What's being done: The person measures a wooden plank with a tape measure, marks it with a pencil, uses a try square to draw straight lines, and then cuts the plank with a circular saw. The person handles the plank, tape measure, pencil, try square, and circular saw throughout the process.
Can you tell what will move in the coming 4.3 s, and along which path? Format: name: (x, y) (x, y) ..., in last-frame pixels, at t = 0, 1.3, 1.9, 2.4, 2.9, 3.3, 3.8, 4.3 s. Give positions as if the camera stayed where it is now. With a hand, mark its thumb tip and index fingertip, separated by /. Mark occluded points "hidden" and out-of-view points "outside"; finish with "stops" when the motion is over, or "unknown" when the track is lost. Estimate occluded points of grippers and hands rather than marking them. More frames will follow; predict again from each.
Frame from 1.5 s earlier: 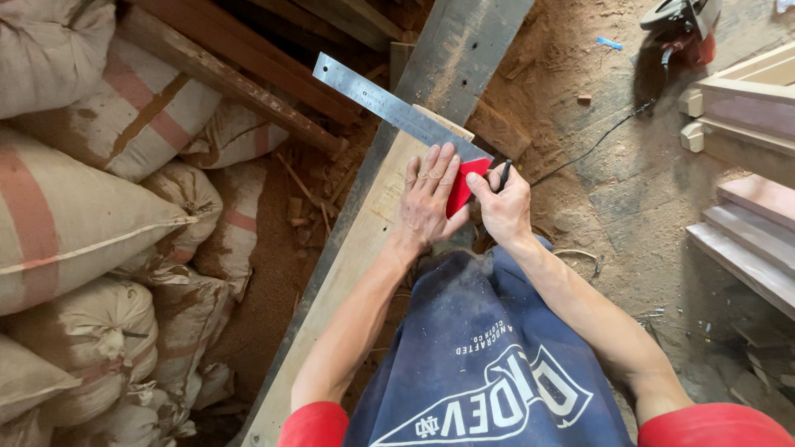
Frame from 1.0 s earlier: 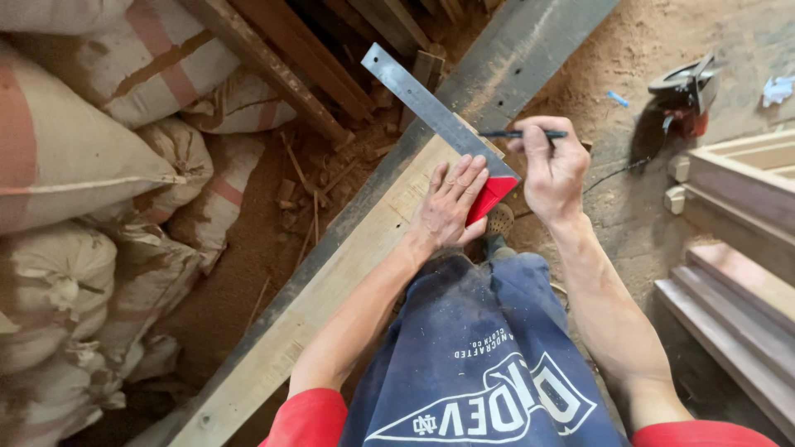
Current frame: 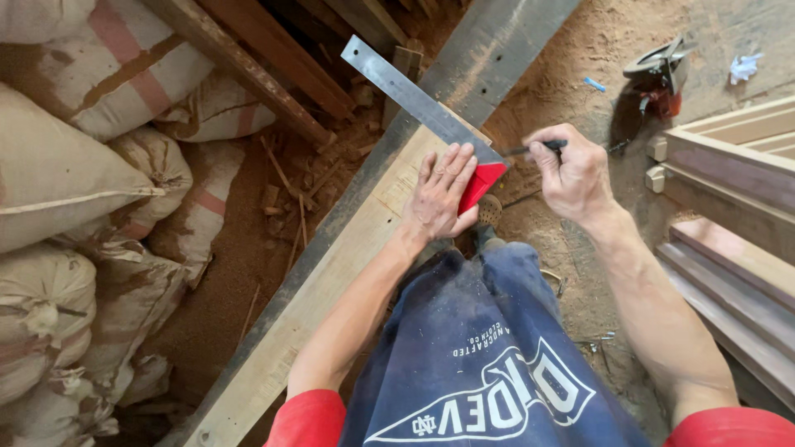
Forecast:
steel try square with red handle: (435, 115) (282, 405) outside outside stops
black pencil: (537, 147) (359, 314) (237, 432) outside outside outside outside outside
left hand: (474, 209)/(470, 159) (314, 431)/(323, 414) outside outside outside outside outside outside
right hand: (532, 143)/(533, 138) (355, 314)/(352, 309) (228, 434)/(228, 428) outside outside outside outside outside

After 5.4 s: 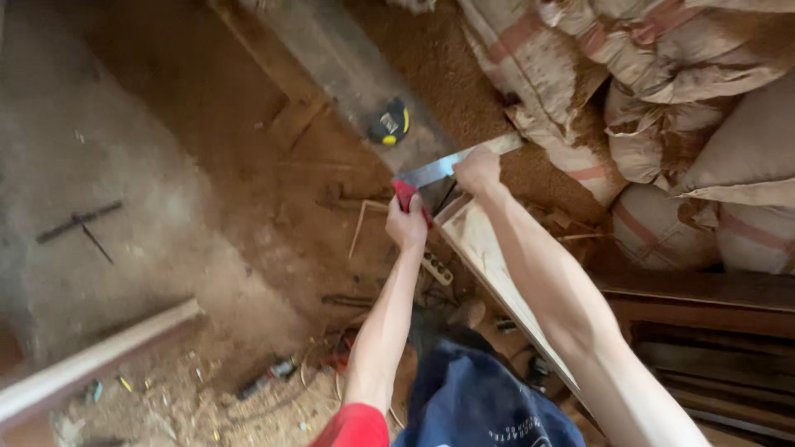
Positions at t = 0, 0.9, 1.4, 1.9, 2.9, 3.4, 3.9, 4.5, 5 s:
long pale wooden plank: (528, 310) (528, 310) (528, 310) (528, 310) (528, 310) (528, 310) (528, 310) outside outside
left hand: (416, 195)/(403, 192) (585, 345)/(577, 332) outside outside outside outside outside outside outside
right hand: (456, 166)/(473, 167) (663, 411)/(652, 408) outside outside outside outside outside outside outside

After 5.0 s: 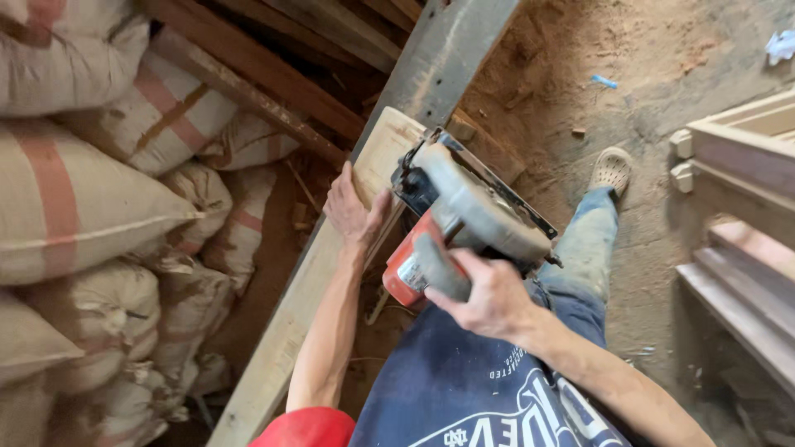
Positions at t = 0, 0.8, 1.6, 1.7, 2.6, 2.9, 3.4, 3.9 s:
long pale wooden plank: (311, 286) (309, 269) (311, 273) (311, 273) (310, 273) (308, 272) (306, 275) (302, 275)
red and grey circular saw: (462, 221) (507, 186) (501, 179) (500, 178) (489, 175) (487, 171) (481, 163) (474, 158)
left hand: (390, 190)/(345, 161) (385, 188)/(344, 165) (386, 184)/(348, 164) (386, 185)/(348, 164) (385, 184)/(350, 165) (383, 185)/(351, 166) (378, 184)/(350, 168) (373, 184)/(346, 170)
right hand: (435, 289)/(444, 256) (450, 285)/(439, 240) (455, 282)/(440, 237) (455, 281)/(439, 237) (449, 278)/(434, 234) (447, 275)/(431, 233) (442, 270)/(426, 229) (437, 265)/(420, 223)

